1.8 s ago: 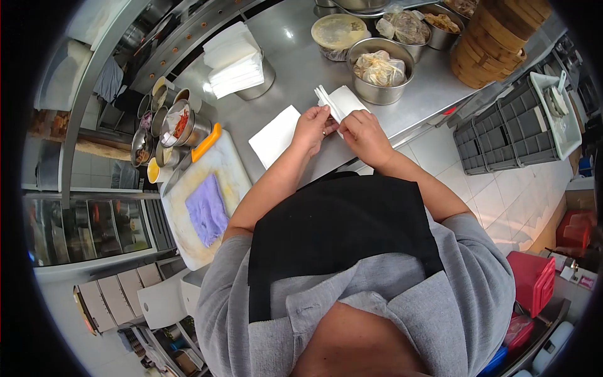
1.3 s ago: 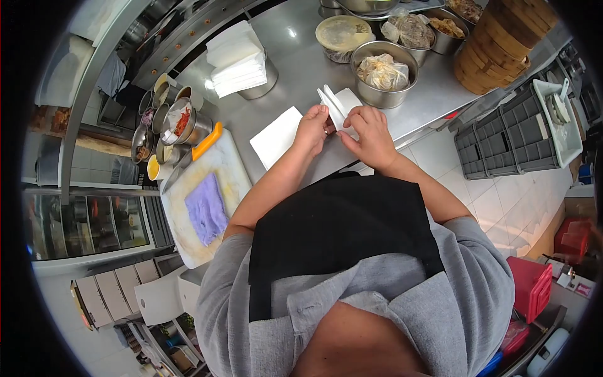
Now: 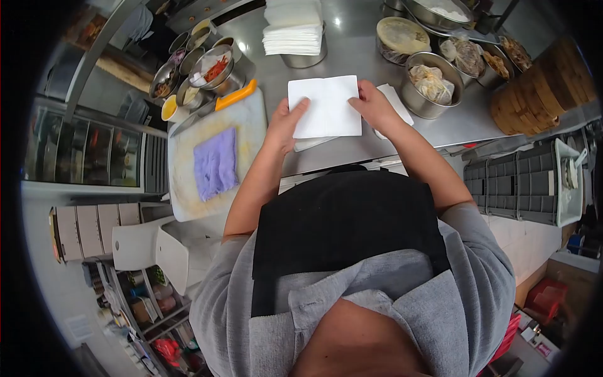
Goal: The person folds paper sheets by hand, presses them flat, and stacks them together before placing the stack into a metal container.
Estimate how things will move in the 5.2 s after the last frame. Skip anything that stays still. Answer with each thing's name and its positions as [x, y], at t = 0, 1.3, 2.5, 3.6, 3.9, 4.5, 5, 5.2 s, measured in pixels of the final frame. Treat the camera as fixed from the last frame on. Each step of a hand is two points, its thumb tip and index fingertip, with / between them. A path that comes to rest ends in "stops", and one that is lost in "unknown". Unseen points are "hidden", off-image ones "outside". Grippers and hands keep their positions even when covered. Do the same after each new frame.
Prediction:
white paper sheet: [324, 107] [309, 95] [347, 103] [347, 103] hidden hidden hidden hidden
white paper sheet: [395, 106] [395, 106] [392, 111] [363, 107] [346, 104] [313, 113] stops
stack of white paper sheets: [313, 142] [313, 142] [313, 142] [313, 142] [313, 142] [313, 142] [313, 142] [316, 116]
left hand: [303, 99]/[309, 98] [331, 128]/[320, 101] [351, 120]/[350, 106] [343, 92]/[360, 87] [314, 84]/[340, 86] [297, 116]/[294, 117] [302, 120]/[285, 117] [304, 123]/[279, 118]
right hand: [348, 101]/[351, 92] [306, 116]/[309, 98] [407, 126]/[414, 116] [402, 107]/[407, 100] [371, 108]/[373, 100] [338, 105]/[344, 90] [342, 110]/[347, 95] [342, 109]/[350, 91]

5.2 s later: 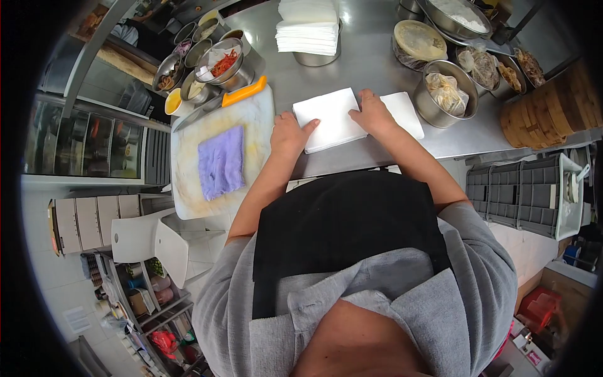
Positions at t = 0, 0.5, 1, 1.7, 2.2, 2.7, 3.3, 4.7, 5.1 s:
white paper sheet: [403, 113] [403, 113] [403, 113] [403, 113] [403, 113] [403, 113] [403, 113] [389, 112] [395, 111]
left hand: [315, 125]/[289, 118] [323, 121]/[309, 113] [318, 119]/[302, 101] [322, 126]/[295, 106] [354, 149]/[343, 113] [352, 154]/[345, 117] [353, 156]/[352, 118] [384, 107]/[382, 112] [380, 113]/[373, 115]
right hand: [355, 113]/[364, 95] [351, 118]/[361, 97] [346, 113]/[347, 96] [348, 122]/[357, 105] [351, 123]/[360, 107] [321, 130]/[326, 110] [340, 137]/[354, 109] [395, 140]/[400, 133] [405, 131]/[421, 115]

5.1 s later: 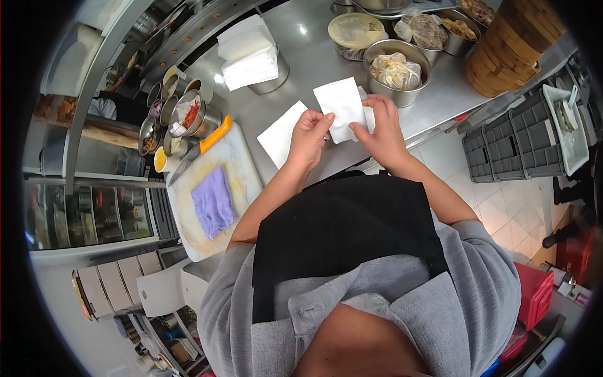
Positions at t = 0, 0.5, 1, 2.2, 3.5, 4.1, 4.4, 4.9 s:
white paper sheet: [341, 108] [323, 111] [330, 120] [319, 119] [290, 132] [286, 131] [281, 126] [287, 138]
left hand: [328, 115]/[323, 119] [324, 119]/[322, 128] [310, 112]/[328, 120] [294, 116]/[322, 117] [275, 126]/[298, 125] [283, 130]/[285, 132] [268, 140]/[264, 141] [275, 149]/[258, 143]
right hand: [356, 124]/[365, 103] [330, 140]/[338, 117] [337, 134]/[342, 124] [319, 139]/[330, 123] [299, 142]/[305, 132] [306, 125]/[309, 123] [308, 107]/[311, 103] [312, 118]/[315, 109]

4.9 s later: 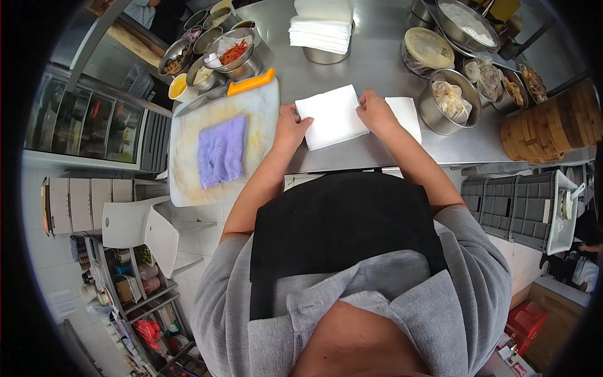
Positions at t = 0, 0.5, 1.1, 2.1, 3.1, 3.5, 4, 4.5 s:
white paper sheet: [332, 116] [333, 109] [329, 114] [317, 108] stops
white paper sheet: [405, 116] [405, 116] [405, 116] [403, 111] [393, 122] [399, 118] [394, 111] [383, 120]
left hand: [310, 121]/[293, 108] [338, 131]/[334, 104] [345, 136]/[339, 107] [401, 113]/[392, 117] [384, 115]/[384, 112] [386, 119]/[394, 113] [375, 116]/[378, 106] [360, 122]/[361, 108]
right hand: [359, 108]/[365, 100] [329, 118]/[328, 100] [337, 115]/[348, 93] [408, 139]/[409, 133] [413, 143]/[424, 133] [411, 140]/[425, 125] [420, 126]/[423, 127] [406, 127]/[412, 116]

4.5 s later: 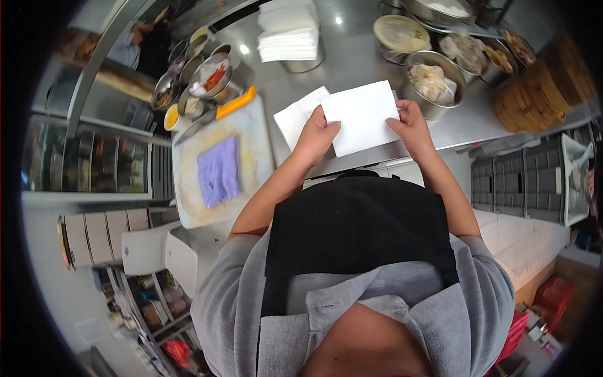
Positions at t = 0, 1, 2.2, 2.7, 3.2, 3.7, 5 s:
white paper sheet: [361, 117] [307, 120] [309, 108] [310, 115] stops
left hand: [338, 123]/[337, 109] [290, 131]/[273, 120] [328, 128]/[305, 99] [333, 135]/[314, 102] [374, 122]/[378, 112] [377, 128]/[377, 110] [381, 106]/[382, 110]
right hand: [386, 119]/[392, 107] [336, 110]/[339, 96] [301, 106]/[303, 91] [326, 138]/[336, 118] [400, 130]/[407, 123] [392, 133]/[399, 125] [385, 129]/[392, 117]

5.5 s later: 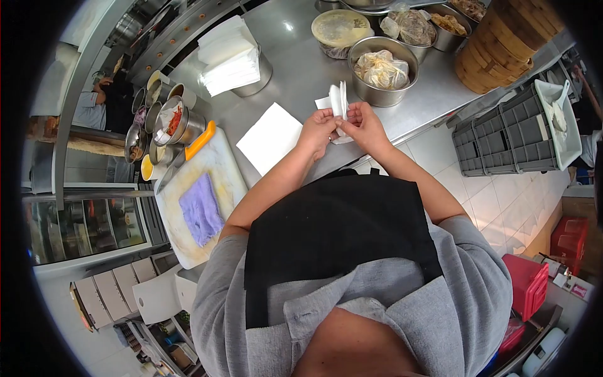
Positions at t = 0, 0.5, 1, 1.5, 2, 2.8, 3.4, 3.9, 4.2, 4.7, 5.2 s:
white paper sheet: [339, 105] [347, 110] [327, 110] [291, 126] [270, 146] [257, 148] [259, 141] [262, 140] [268, 141] stops
white paper sheet: hidden hidden hidden hidden [349, 108] [349, 108] [349, 108] [349, 108] [349, 103] [344, 104] [317, 118]
left hand: [340, 117]/[340, 112] [342, 114]/[342, 114] [305, 114]/[308, 110] [272, 133]/[281, 113] [260, 166]/[253, 163] [250, 156]/[226, 146] [283, 144]/[260, 124] [285, 144]/[269, 125] [287, 144]/[269, 125] [339, 118]/[333, 117] [296, 116]/[323, 109]
right hand: [342, 120]/[349, 109] [355, 111]/[353, 111] [358, 110]/[359, 107] [328, 117]/[333, 103] [291, 128]/[294, 109] [275, 119]/[273, 100] [258, 124]/[259, 108] [270, 123]/[275, 103] [333, 137]/[333, 120] [355, 125]/[359, 121] [331, 135]/[329, 128]

